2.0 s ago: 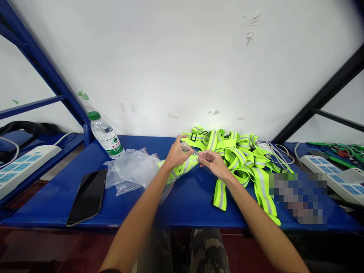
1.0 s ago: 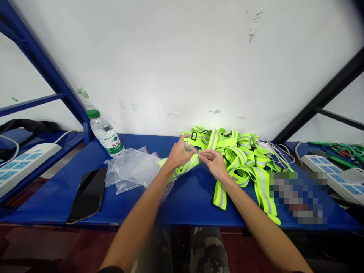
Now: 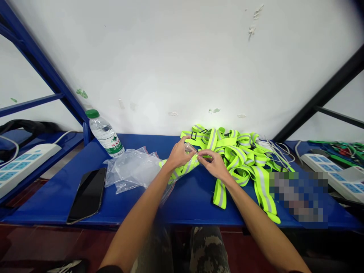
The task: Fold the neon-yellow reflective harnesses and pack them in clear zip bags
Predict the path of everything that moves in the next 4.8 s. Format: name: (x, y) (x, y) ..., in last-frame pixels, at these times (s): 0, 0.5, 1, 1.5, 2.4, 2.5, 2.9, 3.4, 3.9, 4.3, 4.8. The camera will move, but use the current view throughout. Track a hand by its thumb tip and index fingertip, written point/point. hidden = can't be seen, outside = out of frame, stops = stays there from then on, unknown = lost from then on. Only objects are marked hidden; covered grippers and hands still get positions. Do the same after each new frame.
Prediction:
right hand: (198, 157)/(197, 156) (198, 161)/(197, 159) (197, 163)/(198, 168) (197, 157)/(198, 159) (198, 157)/(203, 153) stops

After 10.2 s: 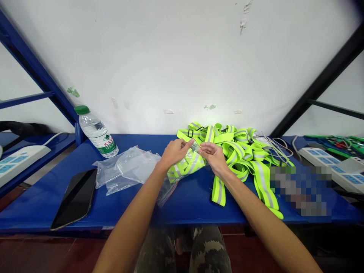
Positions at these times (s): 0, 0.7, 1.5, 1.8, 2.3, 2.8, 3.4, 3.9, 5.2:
left hand: (194, 143)/(188, 150) (201, 146)/(199, 151) (201, 148)/(199, 152) (201, 148)/(199, 150) (197, 144)/(195, 147) (196, 144)/(195, 147) (197, 147)/(195, 150) (199, 150)/(198, 153) (191, 144)/(190, 145)
right hand: (197, 151)/(200, 146) (203, 150)/(202, 148) (205, 152)/(206, 147) (204, 148)/(205, 145) (197, 151)/(200, 148) (197, 150)/(199, 147) (196, 151)/(198, 147) (198, 153)/(196, 147) (199, 153)/(201, 144)

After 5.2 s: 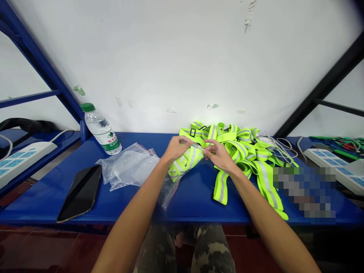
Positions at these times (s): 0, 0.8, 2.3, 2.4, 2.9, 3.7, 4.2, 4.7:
left hand: (193, 142)/(192, 144) (197, 142)/(195, 141) (199, 145)/(196, 133) (198, 145)/(194, 132) (199, 146)/(195, 132) (192, 142)/(189, 132) (195, 143)/(192, 133) (197, 145)/(194, 135)

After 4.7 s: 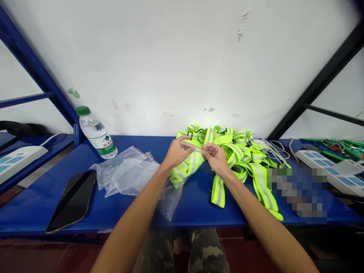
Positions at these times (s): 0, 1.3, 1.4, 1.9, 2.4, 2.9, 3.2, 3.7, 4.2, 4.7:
left hand: (195, 149)/(192, 139) (191, 145)/(185, 134) (190, 145)/(185, 134) (194, 146)/(189, 135) (194, 147)/(190, 138) (190, 143)/(180, 136) (190, 142)/(180, 137) (181, 141)/(176, 135) (188, 141)/(185, 134) (188, 141)/(184, 154)
right hand: (200, 150)/(203, 149) (202, 149)/(207, 144) (202, 150)/(207, 145) (201, 151)/(204, 146) (198, 151)/(201, 147) (200, 150)/(202, 145) (199, 151)/(202, 147) (202, 150)/(206, 147) (198, 151)/(197, 154) (199, 150)/(196, 150)

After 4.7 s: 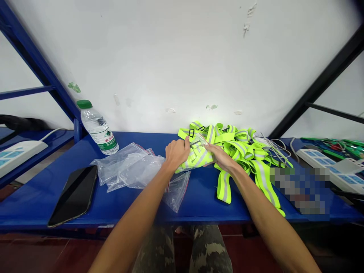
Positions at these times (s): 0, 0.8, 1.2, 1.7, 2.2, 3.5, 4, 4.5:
clear zip bag with folded neon-yellow harness: (195, 155) (192, 145) (193, 148) (175, 144) (162, 131) stops
loose neon-yellow reflective harness: hidden hidden hidden hidden (199, 134) (191, 140) (183, 139) (195, 115)
left hand: (191, 138)/(186, 151) (178, 126)/(177, 134) (181, 132)/(186, 144) (162, 125)/(159, 124) (172, 158)/(170, 152) (183, 124)/(178, 121) (170, 115)/(166, 113) (185, 66)/(182, 73)
right hand: (202, 146)/(199, 147) (193, 151)/(199, 135) (189, 153)/(192, 149) (182, 142)/(185, 142) (192, 150)/(198, 146) (214, 152)/(215, 142) (248, 114)/(253, 107) (219, 132)/(223, 133)

